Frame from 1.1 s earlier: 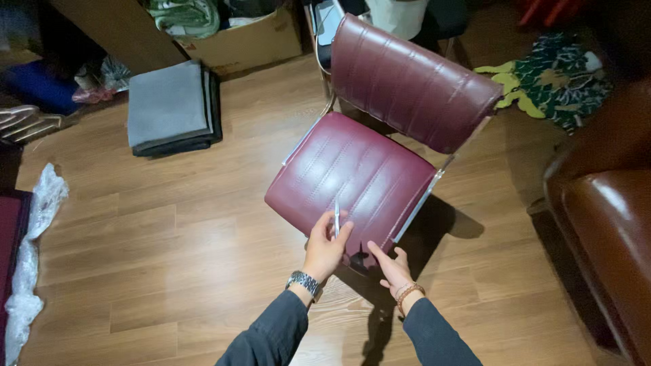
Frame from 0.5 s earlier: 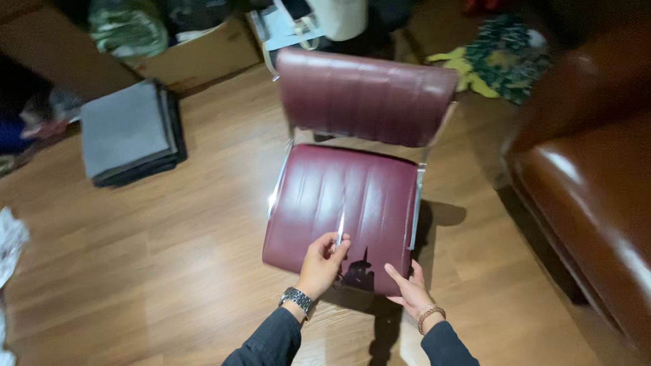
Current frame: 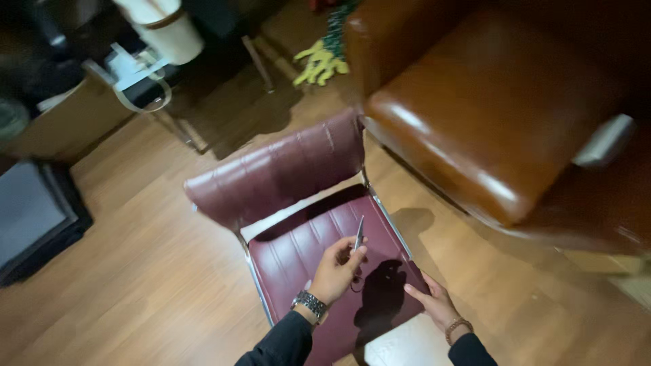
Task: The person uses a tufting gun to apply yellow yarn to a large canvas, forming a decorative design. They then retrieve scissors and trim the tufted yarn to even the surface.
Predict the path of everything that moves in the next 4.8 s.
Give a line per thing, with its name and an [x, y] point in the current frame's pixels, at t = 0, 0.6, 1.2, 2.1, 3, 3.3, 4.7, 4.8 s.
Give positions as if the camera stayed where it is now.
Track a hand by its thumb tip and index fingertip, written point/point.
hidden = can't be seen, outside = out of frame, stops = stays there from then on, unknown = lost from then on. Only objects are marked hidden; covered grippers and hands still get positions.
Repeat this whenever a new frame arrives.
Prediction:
maroon leather chair: [310, 234] [414, 235] [423, 167] hidden hidden hidden hidden hidden
small silver scissors: [358, 249] [512, 299] outside outside hidden hidden hidden hidden
left hand: [364, 250]/[367, 245] [517, 297]/[521, 279] [470, 273]/[487, 276] [604, 306]/[619, 307] outside unknown
right hand: [406, 287]/[410, 270] [546, 302]/[524, 288] outside outside unknown

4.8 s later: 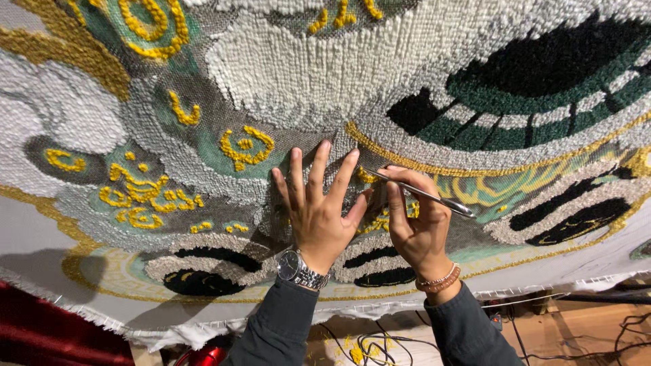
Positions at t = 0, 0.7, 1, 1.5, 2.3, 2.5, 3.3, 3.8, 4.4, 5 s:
left hand: [365, 195]/[356, 155] [364, 186]/[362, 156] [362, 183]/[359, 157] [356, 172]/[357, 157] [357, 170]/[357, 157] [357, 170]/[357, 157] [357, 169]/[356, 158] [357, 168]/[356, 157] [355, 174]/[358, 158] [355, 174]/[357, 158]

